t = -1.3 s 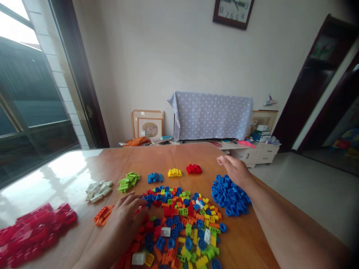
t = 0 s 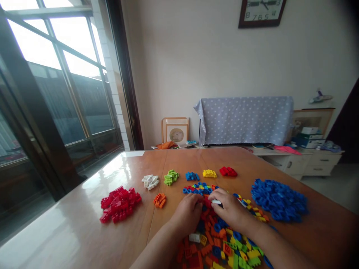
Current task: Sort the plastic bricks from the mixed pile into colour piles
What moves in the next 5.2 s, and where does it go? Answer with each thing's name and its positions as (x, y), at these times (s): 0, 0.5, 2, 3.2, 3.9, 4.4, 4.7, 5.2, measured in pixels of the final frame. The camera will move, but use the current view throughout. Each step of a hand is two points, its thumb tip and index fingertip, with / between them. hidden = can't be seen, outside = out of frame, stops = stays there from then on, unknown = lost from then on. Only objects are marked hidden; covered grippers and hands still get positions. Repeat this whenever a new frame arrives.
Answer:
pile of mixed-colour plastic bricks: (220, 232) (220, 232) (220, 232) (220, 232) (220, 232) (224, 221) (227, 222) (227, 221)
left hand: (201, 204)/(206, 201) (192, 196)/(196, 193) (203, 204)/(207, 203) (167, 192)/(171, 191) (183, 202)/(183, 204) (185, 196)/(189, 197) (184, 190)/(187, 189) (190, 187)/(190, 192)
right hand: (215, 203)/(209, 204) (216, 198)/(213, 201) (217, 199)/(214, 200) (215, 198)/(210, 192) (215, 197)/(212, 193) (204, 250)/(194, 219) (184, 262)/(173, 251) (183, 258)/(182, 243)

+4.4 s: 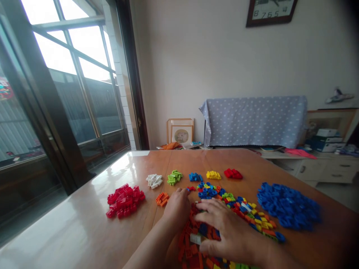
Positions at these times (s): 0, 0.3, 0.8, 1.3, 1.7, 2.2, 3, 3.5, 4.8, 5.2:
pile of mixed-colour plastic bricks: (227, 224) (231, 225) (231, 223) (233, 229) (237, 233) (236, 228) (225, 225) (222, 222) (222, 222) (230, 229)
left hand: (187, 196)/(191, 197) (187, 189)/(189, 190) (192, 187)/(192, 192) (199, 198)/(201, 199) (212, 209)/(215, 209) (205, 204)/(211, 204) (190, 193)/(189, 184) (191, 193)/(189, 185) (186, 186)/(185, 182) (186, 181)/(193, 187)
right hand: (204, 251)/(195, 219) (183, 261)/(173, 249) (183, 257)/(183, 242) (215, 209)/(212, 209) (227, 195)/(223, 192) (210, 188)/(208, 184) (198, 207)/(195, 206) (208, 183)/(204, 183) (192, 186)/(193, 187) (191, 210)/(187, 204)

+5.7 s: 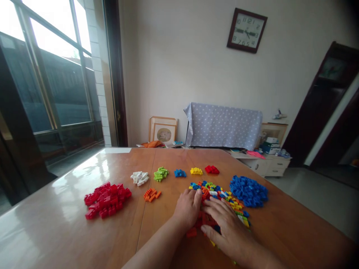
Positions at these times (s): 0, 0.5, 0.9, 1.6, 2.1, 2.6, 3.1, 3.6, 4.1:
pile of mixed-colour plastic bricks: (216, 209) (216, 204) (218, 204) (208, 205) (213, 208) stops
left hand: (200, 191)/(202, 201) (220, 232)/(209, 198) (220, 240)/(208, 197) (217, 230)/(208, 196) (219, 232)/(208, 196) (209, 204)/(203, 192) (196, 188)/(194, 185) (196, 193)/(196, 192) (198, 192)/(196, 189)
right hand: (205, 228)/(201, 209) (212, 227)/(205, 206) (215, 214)/(206, 201) (223, 197)/(219, 195) (223, 200)/(219, 200) (226, 255)/(223, 208) (232, 202)/(228, 190) (203, 193)/(207, 188) (200, 193)/(198, 187)

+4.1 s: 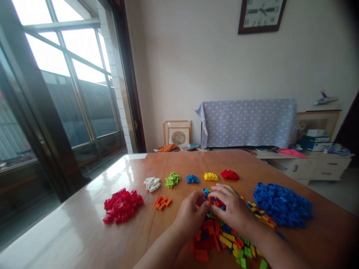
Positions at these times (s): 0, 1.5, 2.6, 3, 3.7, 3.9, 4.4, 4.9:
left hand: (209, 203)/(207, 199) (182, 194)/(181, 191) (206, 217)/(206, 216) (206, 216)/(207, 217) (206, 216)/(206, 215) (205, 213)/(205, 216) (208, 216)/(211, 210) (211, 216)/(208, 211)
right hand: (213, 204)/(210, 196) (231, 190)/(226, 187) (222, 203)/(220, 202) (222, 196)/(220, 196) (233, 195)/(228, 195) (225, 207)/(221, 201) (219, 207)/(217, 207) (212, 209)/(211, 211)

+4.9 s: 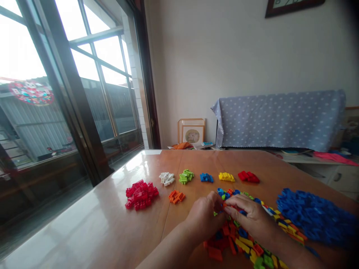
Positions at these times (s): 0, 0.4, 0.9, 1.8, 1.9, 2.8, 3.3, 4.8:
small orange brick: (223, 207) (206, 199) (174, 186) hidden hidden hidden hidden hidden
left hand: (226, 215)/(222, 209) (207, 203)/(209, 199) (172, 192)/(175, 189) (185, 196)/(186, 189) (184, 196)/(185, 193) (199, 195)/(199, 191) (218, 223)/(223, 223) (183, 193)/(185, 193)
right hand: (227, 208)/(226, 210) (229, 207)/(225, 203) (235, 201)/(232, 200) (238, 200)/(234, 200) (237, 199)/(234, 200) (241, 208)/(236, 208) (240, 238)/(235, 228) (235, 202)/(231, 202)

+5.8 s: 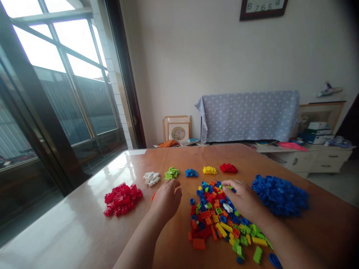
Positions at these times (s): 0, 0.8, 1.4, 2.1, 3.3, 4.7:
small orange brick: hidden hidden hidden (195, 201) (167, 198) (167, 198)
left hand: (179, 189)/(180, 187) (201, 221)/(204, 216) (199, 205)/(203, 206) (195, 203)/(194, 203) (197, 201)/(190, 193) (205, 211)/(207, 210)
right hand: (225, 188)/(222, 185) (219, 200)/(212, 199) (219, 199)/(211, 198) (211, 205)/(205, 198) (216, 198)/(211, 196) (213, 203)/(207, 204)

